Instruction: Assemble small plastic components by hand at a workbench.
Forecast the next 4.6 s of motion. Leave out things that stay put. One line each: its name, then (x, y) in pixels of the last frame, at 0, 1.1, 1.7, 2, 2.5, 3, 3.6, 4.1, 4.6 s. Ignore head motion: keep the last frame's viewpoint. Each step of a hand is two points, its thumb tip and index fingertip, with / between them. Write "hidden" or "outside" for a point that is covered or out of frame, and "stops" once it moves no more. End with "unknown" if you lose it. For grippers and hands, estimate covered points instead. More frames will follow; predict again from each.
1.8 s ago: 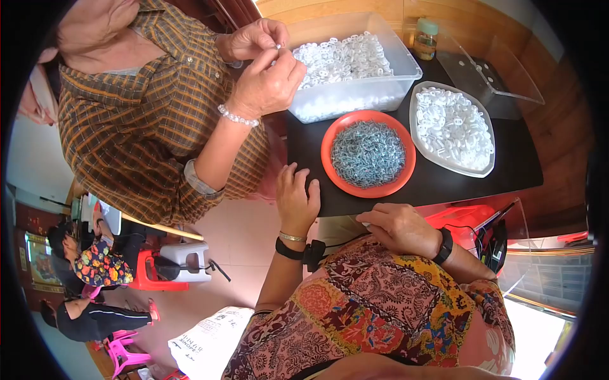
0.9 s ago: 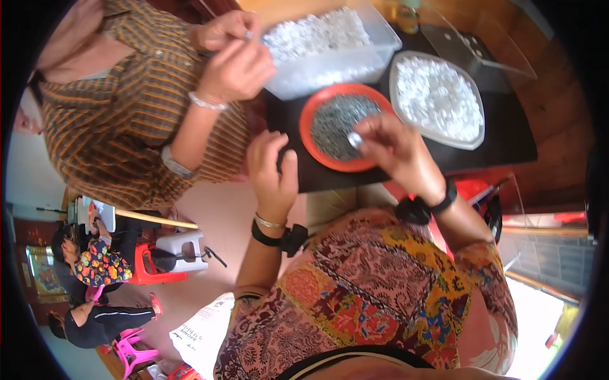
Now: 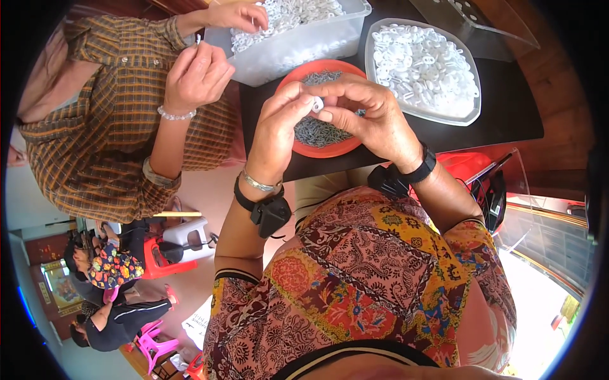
round white plastic piece with slots: (317, 104) (297, 47) (294, 50) (287, 49) hidden hidden hidden hidden hidden
left hand: (306, 95)/(317, 105) (288, 88)/(288, 47) (288, 92)/(285, 57) (316, 160)/(328, 134) (311, 180)/(320, 161) (310, 183)/(315, 167) (313, 186)/(318, 173) stops
right hand: (323, 117)/(313, 93) (301, 57)/(298, 43) (298, 60)/(297, 46) (290, 60)/(292, 45) (266, 56)/(265, 44) (297, 99)/(294, 88) (315, 137)/(310, 129) (314, 141)/(309, 135) (314, 143)/(309, 139)

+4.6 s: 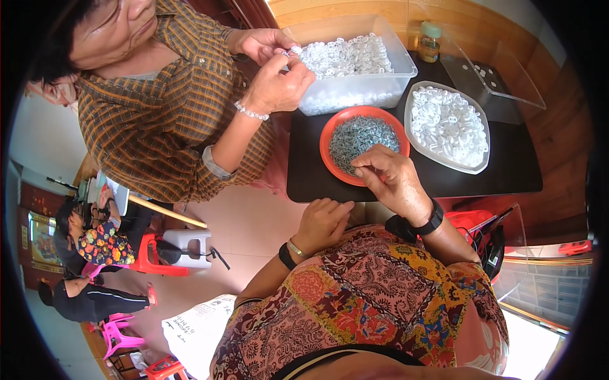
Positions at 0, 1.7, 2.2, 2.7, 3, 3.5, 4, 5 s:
right hand: (362, 171)/(359, 166) (357, 182)/(355, 176) (356, 183)/(355, 177) (355, 184)/(356, 178) (355, 184)/(355, 178) (353, 187)/(353, 180) (329, 47)/(311, 22) (326, 113)/(319, 85)

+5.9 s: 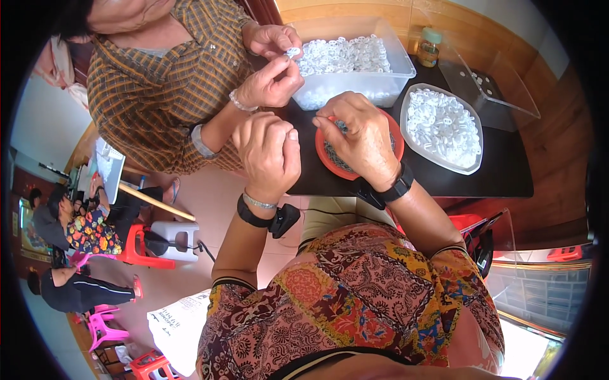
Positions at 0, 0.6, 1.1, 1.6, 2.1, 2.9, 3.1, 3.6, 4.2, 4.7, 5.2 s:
left hand: (293, 131)/(291, 127) (308, 126)/(303, 112) (300, 140)/(296, 132) (299, 156)/(295, 149) (303, 167)/(299, 159) (314, 176)/(312, 170) (313, 181)/(311, 175) (305, 170)/(304, 167) (301, 154)/(294, 145) stops
right hand: (322, 121)/(329, 116) (326, 118)/(334, 106) (332, 110)/(340, 101) (317, 84)/(327, 53) (337, 131)/(338, 95) (317, 84)/(316, 56) (319, 98)/(317, 69) (388, 187)/(385, 178) (393, 171)/(391, 167) stops

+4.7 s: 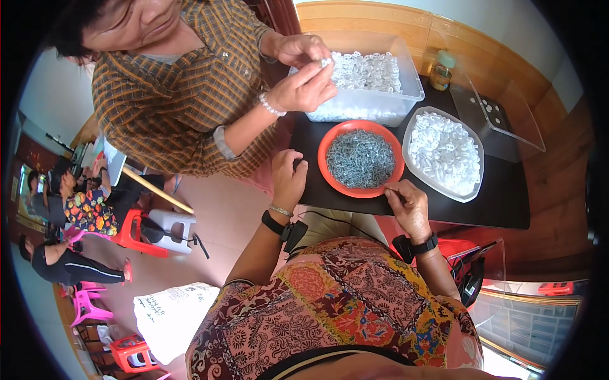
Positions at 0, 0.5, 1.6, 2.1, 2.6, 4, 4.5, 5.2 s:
left hand: (303, 164)/(299, 157) (301, 163)/(298, 157) (299, 161)/(299, 157) (298, 162)/(298, 158) (302, 162)/(301, 158) (301, 163)/(300, 159) (303, 174)/(302, 170) (350, 187)/(357, 193)
right hand: (390, 191)/(389, 186) (390, 191)/(389, 187) (390, 192)/(389, 187) (409, 194)/(407, 186) (433, 156)/(430, 150) (452, 147)/(453, 145) (457, 142)/(458, 135) (369, 204)/(362, 194)

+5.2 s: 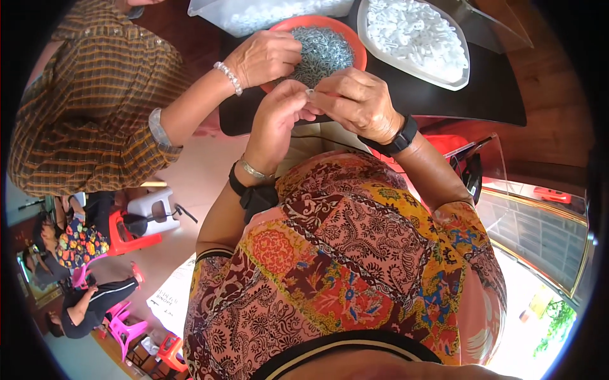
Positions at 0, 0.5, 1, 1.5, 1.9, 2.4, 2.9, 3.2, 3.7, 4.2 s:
small white plastic ring piece: (310, 93) (301, 97) (278, 109) (272, 97) (242, 104) (246, 119) (252, 131) (260, 134) (256, 144) (258, 139)
left hand: (297, 92)/(308, 97) (297, 96)/(300, 101) (276, 112)/(282, 117) (268, 98)/(276, 103) (239, 106)/(249, 107) (242, 121)/(252, 122) (249, 133)/(257, 135) (256, 135)/(264, 136) (253, 145)/(259, 150) (256, 140)/(263, 144)
right hand: (329, 107)/(314, 97) (313, 106)/(311, 100) (315, 83)/(313, 75) (318, 60)/(317, 55) (363, 150)/(359, 143) (329, 140)/(324, 129) (328, 123)/(330, 132) (329, 147)/(328, 141) (325, 139)/(325, 137) (355, 139)/(353, 141)

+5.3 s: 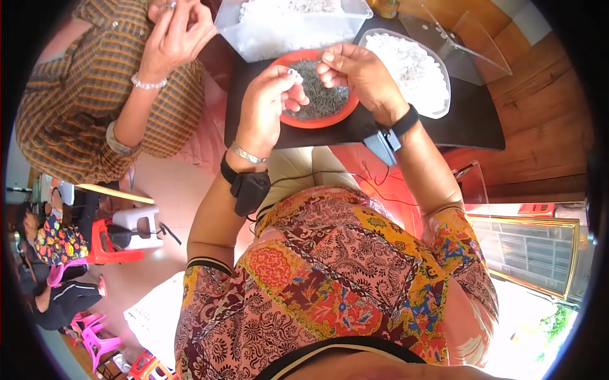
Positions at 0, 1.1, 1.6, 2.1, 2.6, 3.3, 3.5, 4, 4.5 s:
small white plastic ring piece: (295, 75) (301, 72) (295, 72) (273, 58) (242, 53) (245, 55) (248, 57) (255, 56) (270, 50)
tiny metal spring clip: (321, 61) (306, 70) (298, 70) hidden hidden hidden hidden hidden hidden
small white plastic disc: hidden hidden hidden hidden hidden hidden hidden (407, 41) (324, 28)
left hand: (287, 75)/(296, 80) (297, 73)/(304, 79) (295, 74)/(303, 81) (271, 58)/(277, 63) (243, 53)/(248, 57) (242, 55)/(247, 58) (246, 56)/(250, 59) (253, 55)/(257, 60) (265, 51)/(270, 54)
right hand: (326, 53)/(320, 60) (313, 59)/(304, 69) (305, 64)/(298, 73) (312, 49)/(298, 48) (307, 81)/(295, 80) (418, 59)/(417, 52) (403, 63)/(399, 56) (408, 42)/(403, 36) (335, 26)/(327, 23)

